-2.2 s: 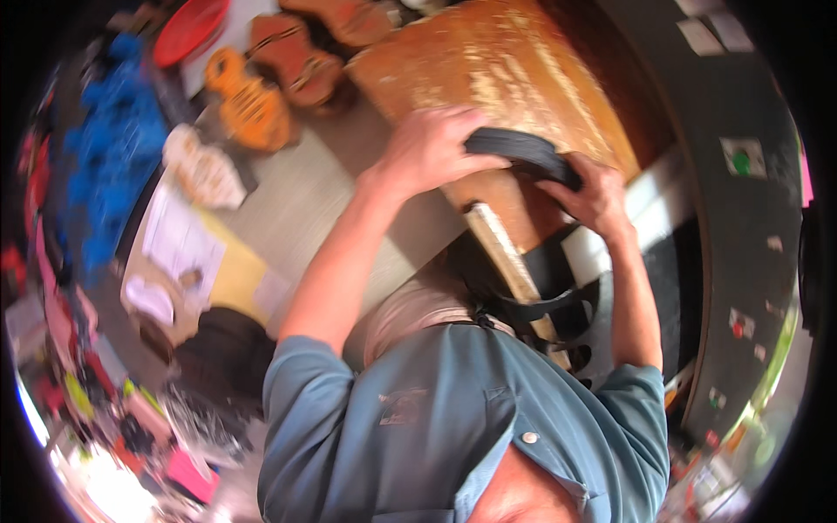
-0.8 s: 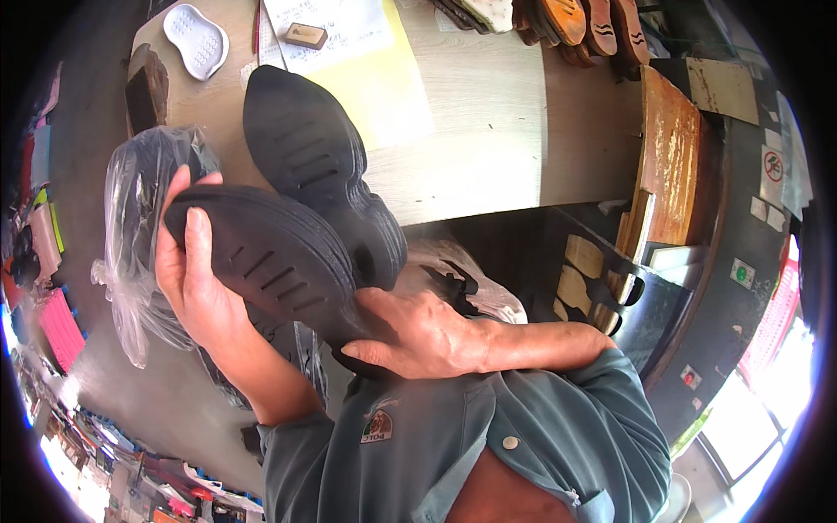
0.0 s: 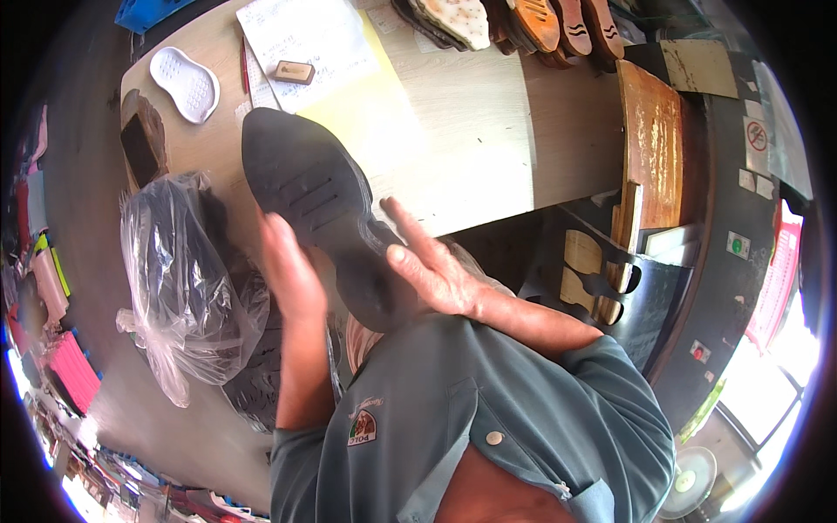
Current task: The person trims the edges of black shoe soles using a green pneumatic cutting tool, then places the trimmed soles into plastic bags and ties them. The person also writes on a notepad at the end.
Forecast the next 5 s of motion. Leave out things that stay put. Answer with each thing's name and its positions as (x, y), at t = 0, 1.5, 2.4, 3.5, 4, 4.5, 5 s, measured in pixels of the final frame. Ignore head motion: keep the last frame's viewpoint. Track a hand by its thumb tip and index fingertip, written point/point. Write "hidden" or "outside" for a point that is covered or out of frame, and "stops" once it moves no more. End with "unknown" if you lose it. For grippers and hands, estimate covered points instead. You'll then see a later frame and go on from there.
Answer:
clear plastic bag: hidden (779, 124) (585, 177) (367, 350) (334, 386) (336, 348) (336, 401)
left hand: (281, 206)/(258, 181) (523, 126)/(492, 98) (591, 189)/(580, 157) (327, 392)/(278, 393) (309, 398)/(314, 392) (296, 416)/(269, 411) (310, 418)/(296, 407)
right hand: (387, 254)/(394, 204) (771, 141)/(774, 142) (625, 113)/(611, 94) (441, 354)/(441, 348) (367, 376)/(369, 380) (366, 280)/(369, 289) (368, 356)/(343, 354)

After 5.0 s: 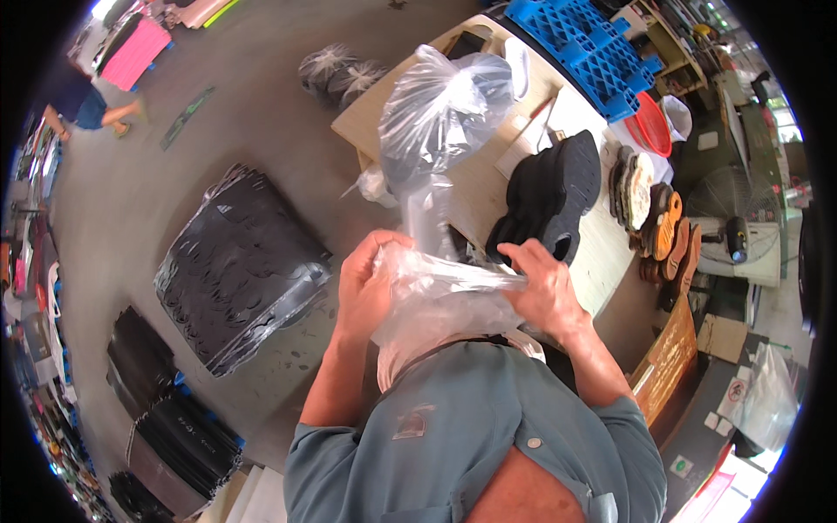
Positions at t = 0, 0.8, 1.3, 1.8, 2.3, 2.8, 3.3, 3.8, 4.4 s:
clear plastic bag: (442, 281) (465, 278) (486, 263) (514, 274) (572, 226) (578, 196) (522, 198) (541, 209) (547, 212)
left hand: (397, 269)/(410, 246) (410, 307)/(415, 285) (394, 246)/(398, 241) (434, 199)/(440, 169) (618, 167)/(609, 106) (565, 113)/(562, 103) (517, 128)/(513, 130) (510, 165)/(511, 169) (504, 218)/(515, 213)
right hand: (509, 275)/(509, 253) (562, 278)/(555, 253) (549, 328)/(542, 292) (575, 318)/(569, 284) (611, 237)/(602, 229) (612, 207)/(601, 199) (562, 208)/(554, 212) (564, 264)/(548, 247) (547, 297)/(527, 267)

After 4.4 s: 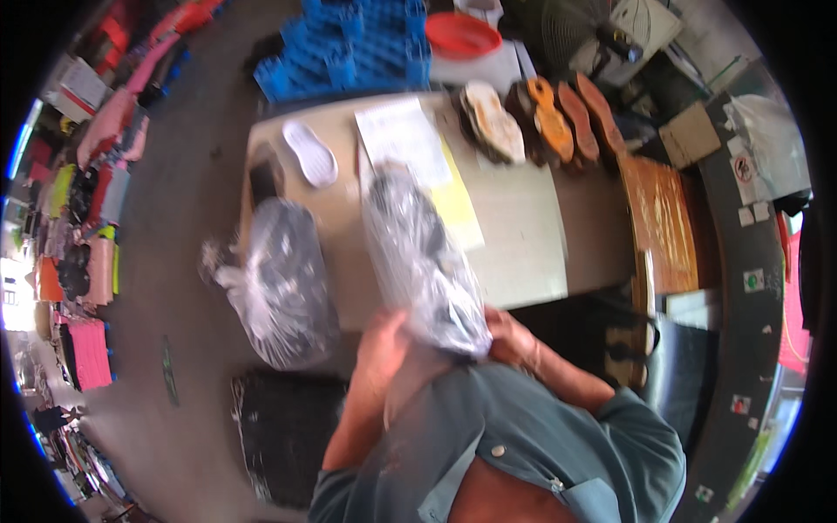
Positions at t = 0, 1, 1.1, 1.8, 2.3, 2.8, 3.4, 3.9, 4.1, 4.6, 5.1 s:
clear plastic bag: (424, 261) (424, 271) (427, 268) (425, 264) (424, 278) (420, 283) (430, 271) (445, 260) (450, 258) (443, 260) (445, 270)
left hand: (395, 306)/(402, 289) (407, 334)/(414, 324) (416, 342)/(423, 332) (365, 234)/(370, 233) (364, 219)/(372, 222) (368, 222)/(365, 224) (400, 298)/(395, 293) (404, 313)/(406, 316) (402, 325)/(409, 325) (377, 254)/(377, 255) (375, 222)/(371, 222)
right hand: (481, 331)/(455, 309) (476, 341)/(467, 336) (483, 335)/(471, 328) (451, 228)/(446, 227) (444, 216)/(439, 227) (433, 222)/(435, 239) (460, 275)/(453, 279) (472, 300)/(462, 301) (473, 295)/(464, 296) (449, 222)/(446, 220) (440, 212)/(439, 208)

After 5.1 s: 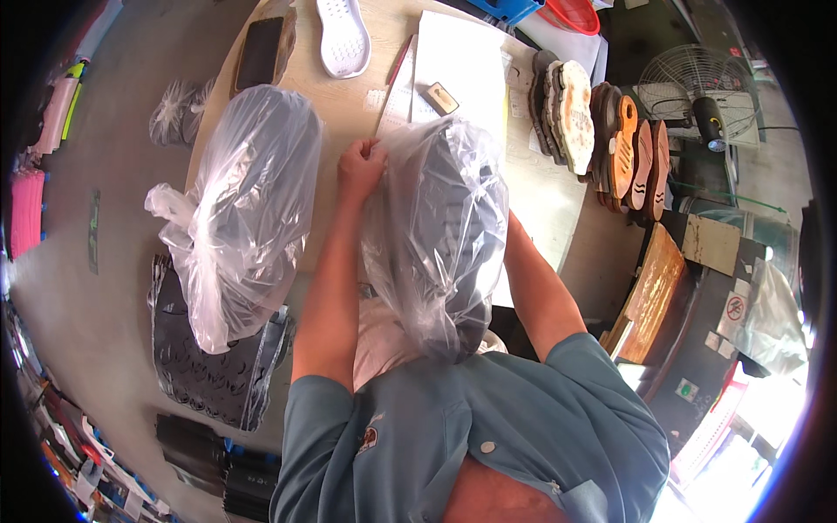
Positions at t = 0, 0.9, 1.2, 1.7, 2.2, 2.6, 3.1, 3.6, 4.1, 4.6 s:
stack of black shoe soles: (445, 235) (445, 235) (445, 235) (470, 230) (479, 245) (490, 269) (541, 285) (462, 255) (457, 265) (450, 265)
clear plastic bag: (438, 235) (436, 238) (443, 233) (468, 224) (478, 240) (491, 260) (539, 233) (419, 242) (434, 244) (431, 247)
left hand: (384, 147)/(377, 144) (400, 232)/(403, 222) (402, 224)/(401, 215) (411, 213)/(405, 215) (414, 214)/(409, 217) (422, 229)/(415, 233) (447, 186)/(439, 144) (465, 281)/(451, 282) (443, 277)/(402, 222) (435, 288)/(411, 234)
right hand: (460, 167)/(458, 160) (444, 255)/(434, 251) (447, 244)/(436, 244) (468, 239)/(454, 246) (475, 252)/(458, 263) (484, 266)/(462, 278) (638, 181)/(576, 174) (510, 228)/(492, 251) (471, 270)/(491, 225) (482, 282)/(491, 241)

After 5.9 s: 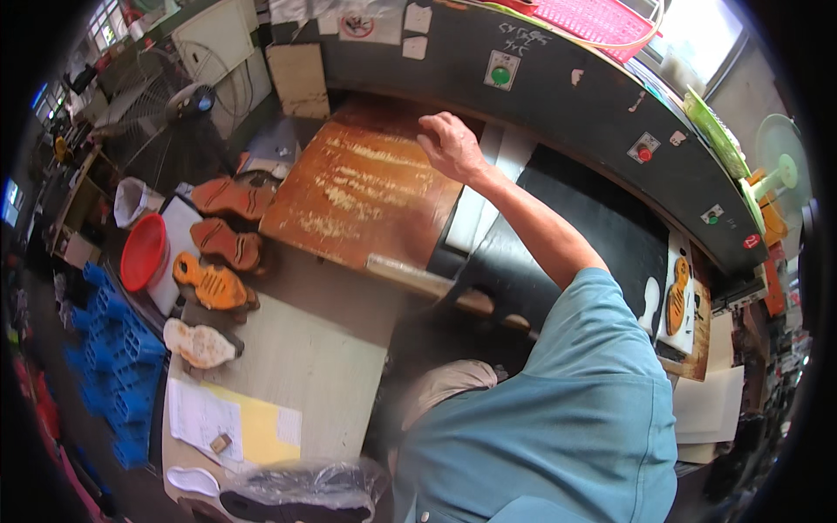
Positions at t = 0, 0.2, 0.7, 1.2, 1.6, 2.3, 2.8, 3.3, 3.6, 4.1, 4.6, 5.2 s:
stack of black shoe soles: (298, 501) (298, 501) (300, 511) (297, 508) (293, 504) (293, 500) (294, 497) (291, 502) (292, 505) (298, 507) (296, 508) (288, 517)
green pneumatic tool with hose: hidden hidden hidden (338, 426) (286, 498) (330, 475) (316, 499) (335, 476) (334, 467) (290, 306) (418, 60) (294, 201)
left hand: (296, 522)/(278, 520) (290, 509)/(272, 509) outside outside/(280, 521) outside/(282, 517) (300, 520)/(280, 512) (297, 522)/(281, 515) (289, 520)/(273, 512) (293, 521)/(280, 513) outside outside outside
right hand: (420, 135)/(421, 120) (481, 46)/(486, 33) (491, 27)/(494, 16) (375, 354)/(362, 359) (319, 419)/(310, 413) (367, 427)/(358, 416) (351, 450)/(340, 440) (375, 429)/(362, 418) (375, 423)/(370, 408) (336, 282)/(338, 259) (422, 77)/(440, 63) (285, 278)/(274, 265)

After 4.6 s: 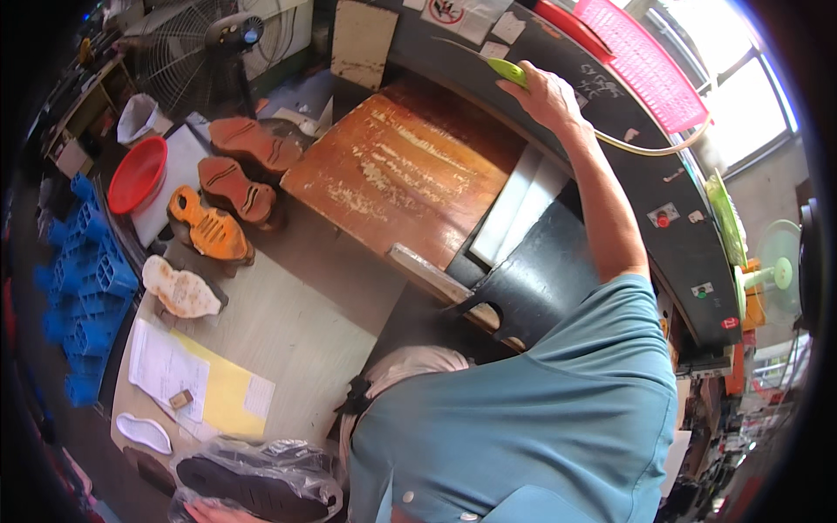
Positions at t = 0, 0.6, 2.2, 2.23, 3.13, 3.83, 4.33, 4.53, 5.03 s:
clear plastic bag: (264, 468) (260, 475) (245, 493) (247, 493) (276, 496) (275, 494) outside outside outside
green pneumatic tool with hose: (507, 71) (342, 167) (342, 167) (342, 167) (342, 167) (342, 167) hidden hidden hidden
left hand: (191, 499)/(188, 494) (186, 504)/(185, 500) (317, 500)/(313, 500) (323, 500)/(321, 500) (347, 499)/(338, 510) (355, 496)/(350, 504) outside outside outside
right hand: (497, 85)/(517, 78) (298, 244)/(288, 225) (190, 496)/(186, 493) (192, 498)/(189, 494) (247, 494)/(243, 491) (248, 487)/(242, 490) (169, 481)/(161, 504) (185, 504)/(177, 522) (155, 522)/outside

